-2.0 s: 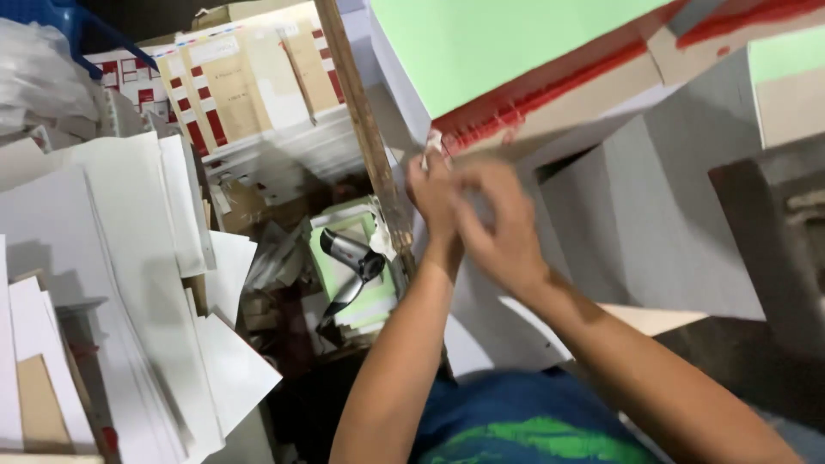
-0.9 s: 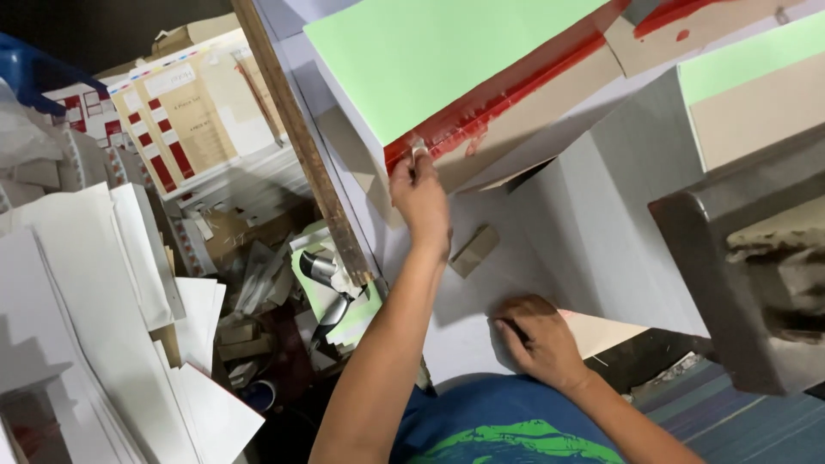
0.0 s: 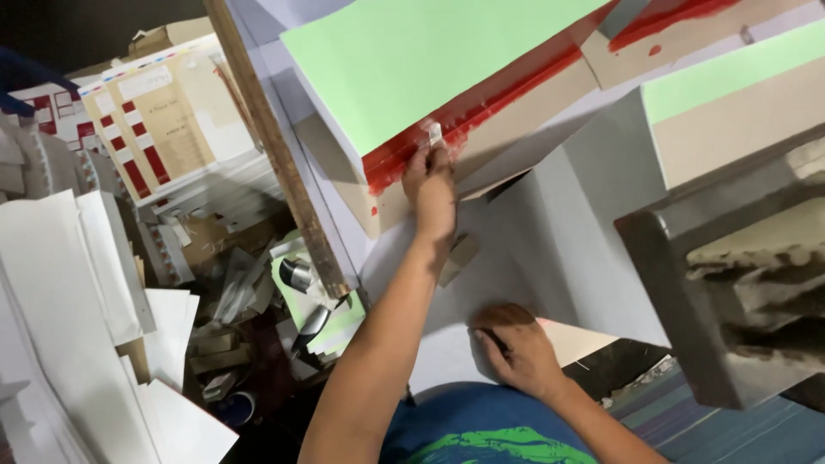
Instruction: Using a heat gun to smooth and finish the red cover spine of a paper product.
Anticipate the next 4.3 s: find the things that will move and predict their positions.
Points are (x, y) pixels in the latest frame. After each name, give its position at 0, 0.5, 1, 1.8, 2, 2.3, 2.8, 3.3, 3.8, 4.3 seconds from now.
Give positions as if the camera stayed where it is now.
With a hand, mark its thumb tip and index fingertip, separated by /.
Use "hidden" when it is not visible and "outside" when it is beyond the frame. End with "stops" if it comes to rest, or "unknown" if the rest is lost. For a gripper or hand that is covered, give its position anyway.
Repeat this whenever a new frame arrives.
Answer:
small white wad of cloth: (433, 133) (463, 123) (484, 112) (527, 88) (543, 80) (564, 78) (608, 67) (622, 57) (637, 50) (647, 54)
left hand: (439, 145)/(449, 150) (467, 128)/(471, 135) (492, 117)/(495, 131) (538, 90)/(542, 113) (549, 86)/(553, 106) (572, 79)/(575, 96) (612, 66)/(612, 78) (626, 57)/(625, 65) (641, 45)/(636, 50) (645, 54)/(628, 73)
right hand: (482, 335)/(479, 324) (487, 333)/(484, 320) (484, 328)/(481, 317) (490, 324)/(486, 313) (493, 324)/(488, 312) (494, 324)/(489, 313) (495, 336)/(491, 324) (496, 338)/(494, 321) (501, 345)/(499, 326) (506, 331)/(506, 321)

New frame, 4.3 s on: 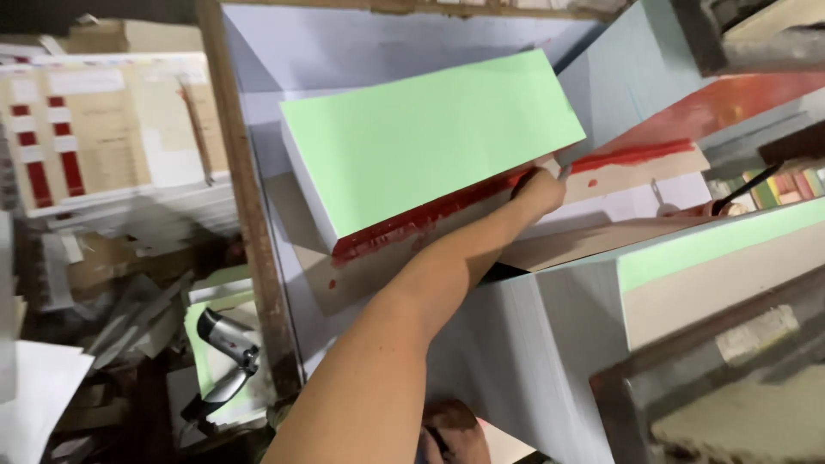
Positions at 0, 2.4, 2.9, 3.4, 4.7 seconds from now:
green-covered paper stack with red spine: (432, 139) (432, 139) (432, 139) (399, 100) (447, 158)
left hand: (562, 172)/(548, 183) (346, 237)/(283, 199) (336, 226)/(281, 194) (323, 226)/(260, 186) (363, 252)/(339, 242)

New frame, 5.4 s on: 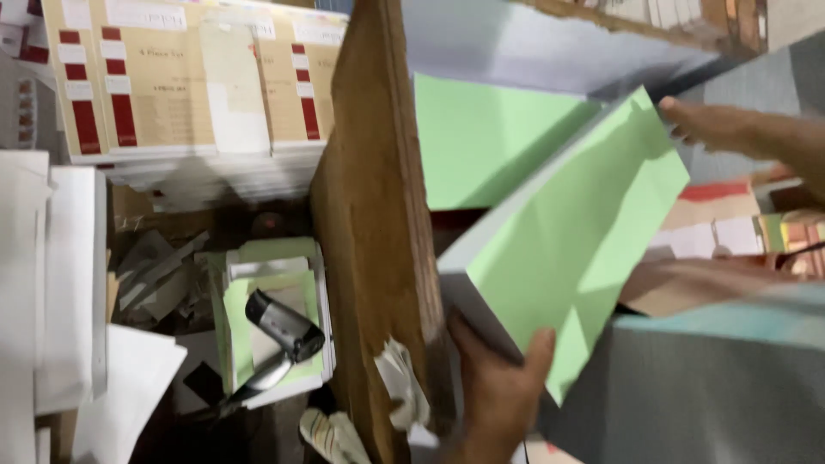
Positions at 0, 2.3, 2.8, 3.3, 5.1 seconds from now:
green-covered paper stack with red spine: (574, 245) hidden outside outside hidden

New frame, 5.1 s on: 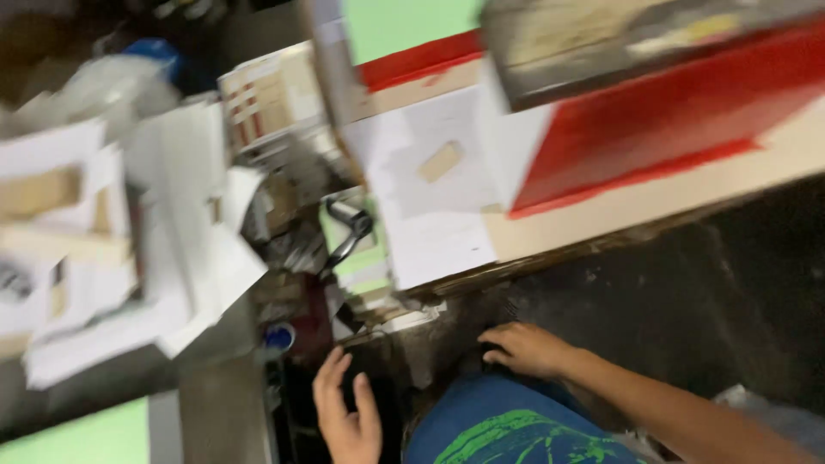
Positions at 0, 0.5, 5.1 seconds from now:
left hand: (352, 379)/(334, 361) (528, 238)/(518, 217) (327, 157)/(315, 159)
right hand: (480, 357)/(475, 339) (616, 324)/(616, 313) unknown

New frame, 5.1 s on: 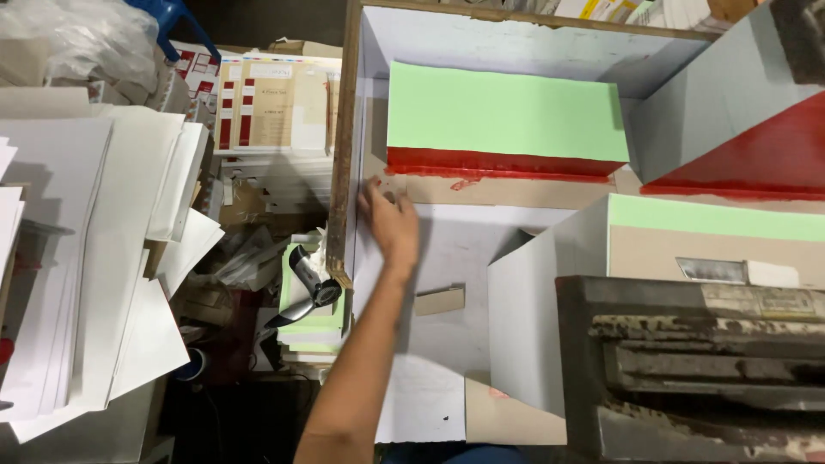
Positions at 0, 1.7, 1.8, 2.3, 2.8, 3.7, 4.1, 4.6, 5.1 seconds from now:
small brown cardboard piece: (440, 300) (440, 300) (440, 300) (440, 300) (440, 300) (440, 300) (441, 317) (446, 302) (459, 374)
left hand: (406, 193)/(388, 183) outside outside outside outside (436, 373)/(405, 350) (424, 322)/(409, 292) (440, 318)/(427, 310) (462, 377)/(438, 341)

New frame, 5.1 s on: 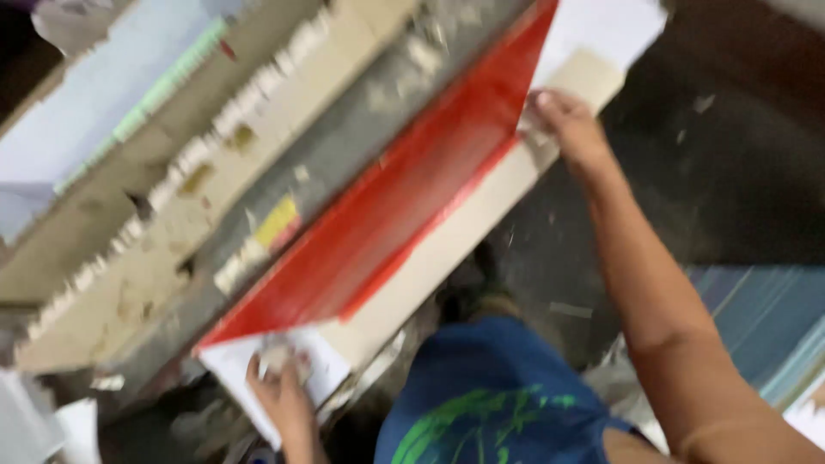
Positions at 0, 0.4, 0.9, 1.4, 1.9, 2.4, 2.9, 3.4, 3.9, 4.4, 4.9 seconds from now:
small brown cardboard piece: (277, 358) (298, 328) (289, 384) (424, 352) (547, 222) (550, 101) (457, 43) hidden hidden hidden hidden
left hand: (289, 355)/(260, 348) (301, 328)/(265, 308) (314, 382)/(276, 376) (417, 352)/(396, 341) (545, 223)/(525, 214) (540, 172)/(499, 173) (510, 223)/(485, 224) (505, 237)/(484, 239) (513, 386)/(498, 387) outside outside
right hand: (550, 101)/(539, 114) (585, 142)/(576, 136) (546, 171)/(540, 163) (519, 257)/(504, 252) (572, 230)/(560, 227) (552, 94)/(542, 99) (482, 38)/(471, 30) (481, 53)/(464, 44) (531, 264)/(507, 258) outside (213, 411)/(236, 398)

